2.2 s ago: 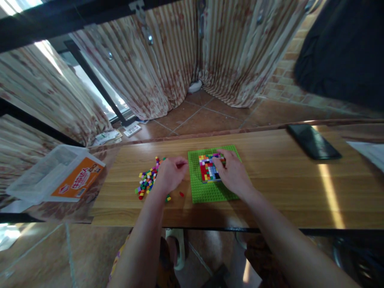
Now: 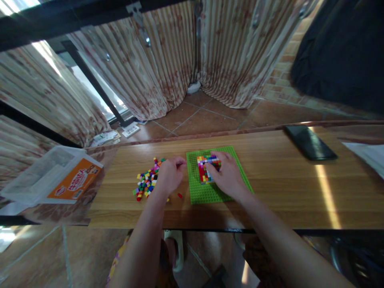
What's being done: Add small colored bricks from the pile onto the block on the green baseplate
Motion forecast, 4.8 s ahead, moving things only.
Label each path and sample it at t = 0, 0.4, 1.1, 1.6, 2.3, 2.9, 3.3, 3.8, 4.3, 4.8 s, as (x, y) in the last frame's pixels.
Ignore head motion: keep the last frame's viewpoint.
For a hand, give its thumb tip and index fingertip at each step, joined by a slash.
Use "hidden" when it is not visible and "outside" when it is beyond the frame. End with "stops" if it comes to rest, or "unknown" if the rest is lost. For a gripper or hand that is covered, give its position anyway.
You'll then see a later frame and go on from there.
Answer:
small pink brick: hidden hidden hidden (182, 167) (192, 167) (198, 166) stops
left hand: (183, 165)/(188, 168) (175, 174)/(180, 174) (176, 174)/(181, 175) (184, 169)/(188, 169) (191, 168)/(197, 169) (194, 169)/(199, 170) (195, 169)/(200, 170) stops

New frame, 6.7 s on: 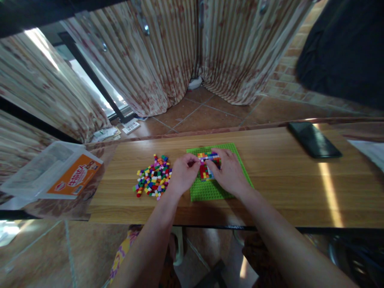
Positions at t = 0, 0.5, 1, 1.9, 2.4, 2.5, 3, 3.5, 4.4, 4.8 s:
green baseplate with multicolored brick block: (217, 173) (217, 173) (216, 173) (219, 177) (212, 184) stops
left hand: (199, 164)/(201, 165) (199, 163)/(200, 164) (195, 162)/(199, 164) (198, 167)/(202, 160) (180, 159)/(185, 154) (172, 158)/(178, 153) (176, 160)/(179, 164) (178, 156)/(185, 154) (166, 165)/(169, 161) (193, 161)/(197, 160)
right hand: (208, 161)/(209, 151) (207, 161)/(209, 151) (213, 155)/(212, 149) (225, 149)/(224, 158) (212, 159)/(213, 158) stops

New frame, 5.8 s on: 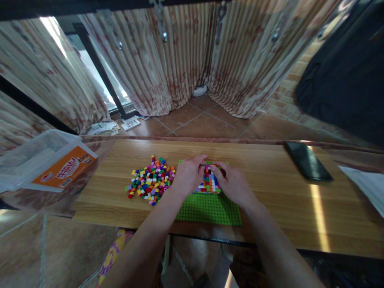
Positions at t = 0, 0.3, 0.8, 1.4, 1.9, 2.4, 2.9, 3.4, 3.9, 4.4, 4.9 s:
left hand: (202, 167)/(207, 157) (202, 166)/(206, 156) (200, 167)/(206, 157) (172, 163)/(179, 160) (169, 169)/(173, 170) (173, 168)/(176, 169) (194, 166)/(197, 167) (200, 167)/(205, 168) stops
right hand: (212, 167)/(211, 167) (213, 165)/(207, 162) (208, 167)/(203, 171) (215, 165)/(210, 162) (212, 167)/(208, 166) (211, 167)/(208, 166) (212, 167)/(208, 166) (210, 168)/(205, 163) (208, 170)/(202, 166) stops

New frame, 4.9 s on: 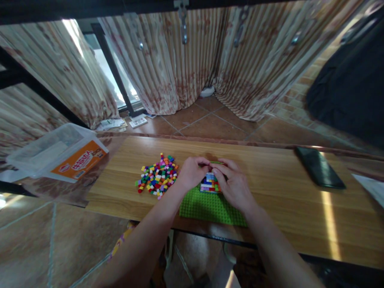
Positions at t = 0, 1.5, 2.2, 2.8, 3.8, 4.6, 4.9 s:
left hand: (208, 168)/(214, 168) (179, 162)/(179, 163) (178, 163)/(179, 167) (203, 161)/(205, 163) (207, 166)/(210, 168) (197, 163)/(202, 164) (169, 164)/(176, 163)

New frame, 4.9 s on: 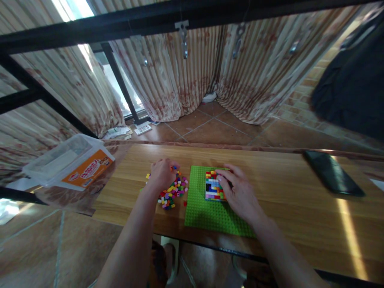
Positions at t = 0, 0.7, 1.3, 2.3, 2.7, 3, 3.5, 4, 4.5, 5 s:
left hand: (174, 171)/(180, 169) (184, 169)/(188, 170) (205, 172)/(214, 166) (207, 173)/(213, 161) (206, 173)/(212, 162) (206, 174)/(213, 163) (203, 173)/(211, 163) (181, 173)/(186, 174) (184, 180)/(187, 184) (199, 171)/(204, 173)

